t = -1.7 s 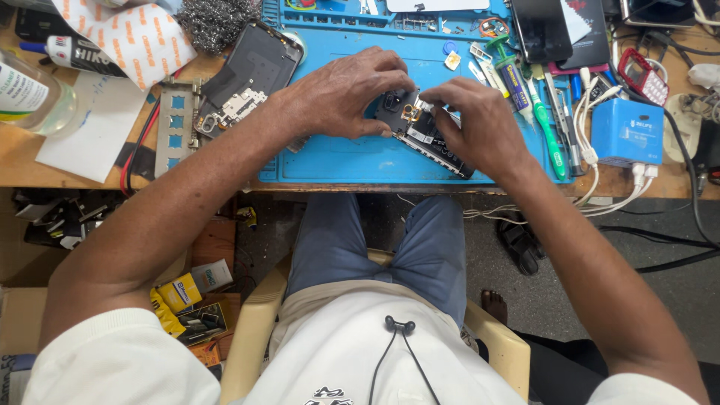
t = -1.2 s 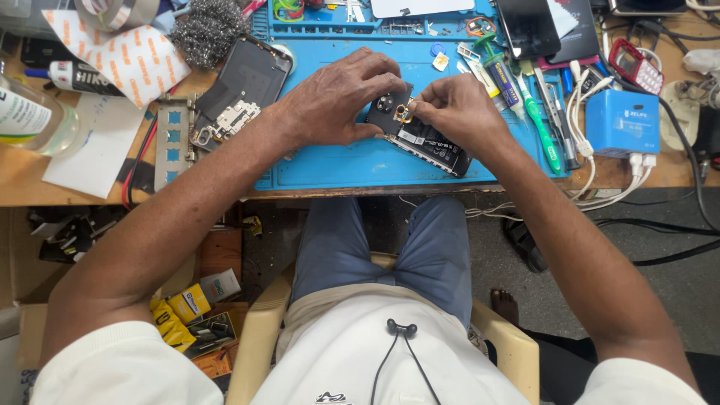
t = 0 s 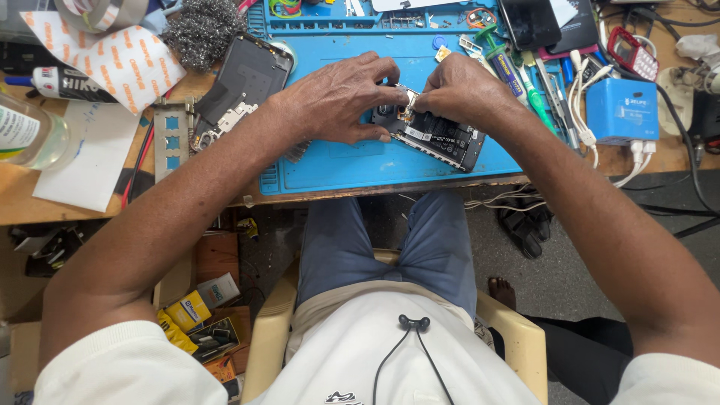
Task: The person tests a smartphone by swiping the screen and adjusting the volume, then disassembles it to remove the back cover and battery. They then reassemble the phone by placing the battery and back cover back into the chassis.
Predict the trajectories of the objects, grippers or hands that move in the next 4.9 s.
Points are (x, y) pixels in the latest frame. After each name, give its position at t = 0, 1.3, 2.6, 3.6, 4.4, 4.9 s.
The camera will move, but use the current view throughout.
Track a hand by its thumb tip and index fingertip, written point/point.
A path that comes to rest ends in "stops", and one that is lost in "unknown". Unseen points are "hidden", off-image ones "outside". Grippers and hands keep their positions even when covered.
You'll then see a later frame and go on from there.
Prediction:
left hand: (381, 142)/(406, 104) (389, 138)/(414, 102) (372, 130)/(404, 84) (373, 134)/(409, 105) (382, 150)/(398, 90) (386, 140)/(391, 90)
right hand: (421, 110)/(430, 109) (431, 109)/(446, 113) (419, 108)/(433, 109) (422, 110)/(434, 115) (418, 110)/(425, 114) (418, 110)/(426, 112)

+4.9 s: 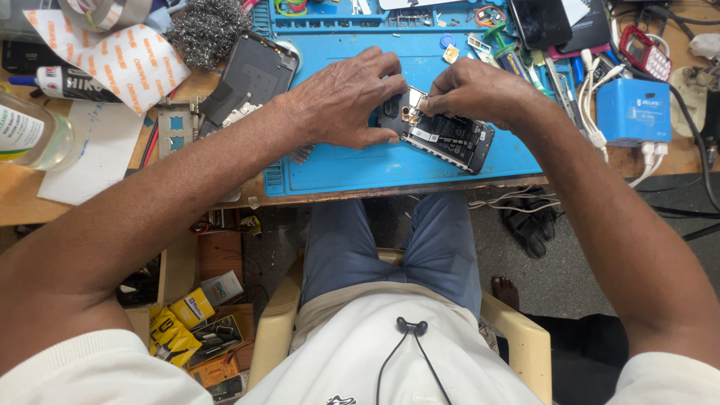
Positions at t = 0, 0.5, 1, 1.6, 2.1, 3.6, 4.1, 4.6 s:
left hand: (391, 140)/(396, 89) (391, 125)/(396, 66) (389, 132)/(407, 91) (390, 139)/(411, 104) (390, 142)/(419, 109) (378, 140)/(408, 109) (385, 132)/(411, 83) (384, 133)/(409, 81)
right hand: (423, 110)/(431, 111) (418, 78)/(428, 87) (421, 105)/(429, 104) (428, 110)/(435, 110) (432, 113)/(440, 112) (439, 117)/(417, 103) (448, 117)/(425, 106) (451, 110)/(425, 103)

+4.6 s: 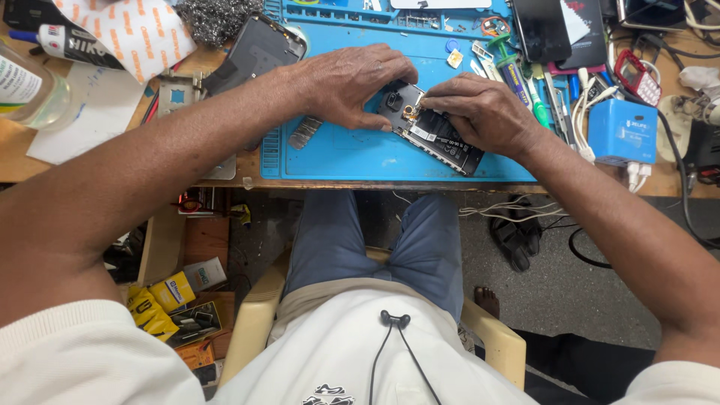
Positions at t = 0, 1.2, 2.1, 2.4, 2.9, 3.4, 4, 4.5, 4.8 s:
opened smartphone chassis: (430, 128) (428, 118) (428, 195) (424, 203) (418, 210) (406, 252) (401, 277) stops
black motherboard cover: (397, 104) (397, 97) (427, 159) (426, 166) (418, 172) (408, 209) (403, 237) stops
left hand: (381, 129)/(411, 81) (385, 87)/(358, 25) (411, 160)/(426, 154) (405, 164)/(422, 161) (398, 167)/(416, 160) (384, 200)/(403, 185) (384, 227)/(399, 213) (387, 229)/(401, 217) (396, 231)/(407, 230)
right hand: (449, 114)/(424, 104) (435, 153)/(456, 93) (453, 162)/(446, 150) (449, 169)/(445, 161) (451, 184)/(450, 151) (430, 238)/(438, 190) (427, 261)/(430, 220) (429, 241)/(426, 230) (434, 233)/(426, 231)

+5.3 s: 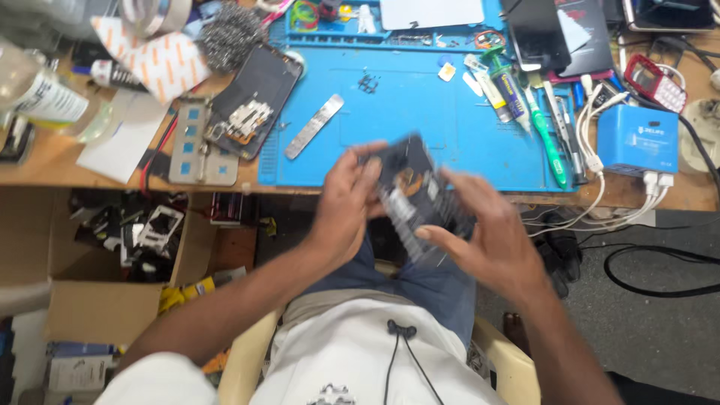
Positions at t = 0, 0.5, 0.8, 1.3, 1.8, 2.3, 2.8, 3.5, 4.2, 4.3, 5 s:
opened smartphone chassis: (419, 199) (432, 146) (431, 147) (434, 154) stops
black motherboard cover: (403, 163) (399, 136) (398, 140) (421, 137) (435, 153) (433, 157) stops
small black camera bracket: (367, 83) (367, 83) (367, 83) (372, 86) (377, 88) hidden hidden (387, 141) stops
left hand: (378, 168)/(387, 154) (388, 165)/(394, 103) (387, 171)/(391, 117) (386, 121)/(383, 90) (371, 90)/(377, 81) (386, 131)/(379, 131) (386, 137)/(394, 139) (377, 153)/(388, 134) (386, 166)/(395, 143) (386, 176)/(399, 152) (380, 182)/(396, 154)
right hand: (423, 237)/(450, 168) (437, 184)/(437, 114) (434, 182)/(433, 121) (426, 137)/(422, 122) (448, 150)/(439, 141) stops

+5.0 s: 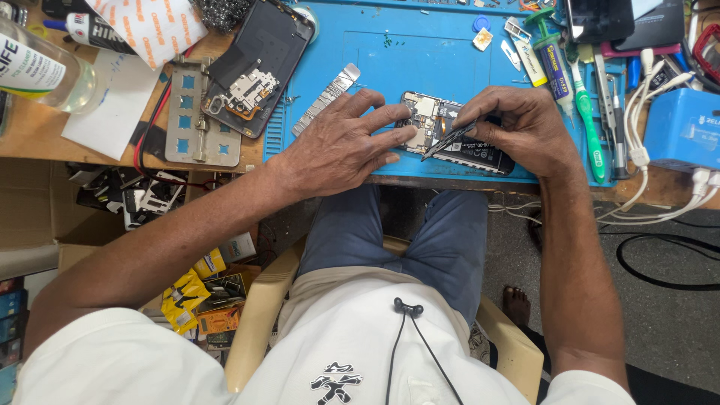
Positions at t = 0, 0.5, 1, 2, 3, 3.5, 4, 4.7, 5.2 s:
opened smartphone chassis: (454, 134) (454, 134) (454, 131) (452, 118) (443, 161) (438, 172) (438, 187) (448, 122) (447, 123)
black motherboard cover: (447, 139) (446, 138) (416, 119) (420, 114) (434, 120) (434, 133) (440, 153) (409, 120) (407, 120)
left hand: (391, 162)/(412, 132) (392, 158)/(407, 131) (400, 147)/(413, 82) (398, 115)/(380, 57) (429, 115)/(439, 101) (432, 137)/(439, 119) (423, 128)/(441, 130) (391, 145)/(407, 90) (391, 165)/(420, 123)
right hand: (466, 132)/(461, 122) (464, 130)/(459, 120) (439, 108)/(432, 88) (442, 151)/(451, 64) (452, 118)/(447, 101) (448, 134)/(446, 117) (465, 123)/(454, 123) (460, 152)/(450, 85) (458, 165)/(447, 95)

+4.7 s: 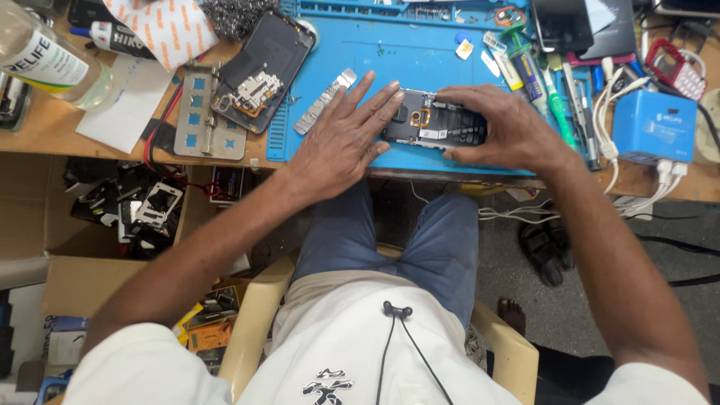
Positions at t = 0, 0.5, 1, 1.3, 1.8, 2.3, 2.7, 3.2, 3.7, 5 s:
precision screwdriver: (586, 135) (586, 135) (582, 129) (579, 126) (577, 123) (608, 105) (498, 7) (449, 20) (478, 28) (485, 121)
left hand: (386, 148)/(400, 96) (387, 165)/(412, 127) (386, 147)/(405, 123) (383, 144)/(396, 116) (381, 143)/(386, 108) (400, 147)/(402, 115) (399, 148)/(402, 114) (400, 150)/(403, 116) (402, 150)/(406, 116) (406, 146)/(406, 114)
right hand: (450, 154)/(439, 92) (449, 166)/(437, 101) (519, 76)/(520, 65) (550, 73)/(553, 64) (575, 138)/(582, 125) (614, 106)/(615, 66) (461, 35)/(462, 24) (433, 37)/(455, 12) (460, 45)/(491, 13) (462, 140)/(530, 92)

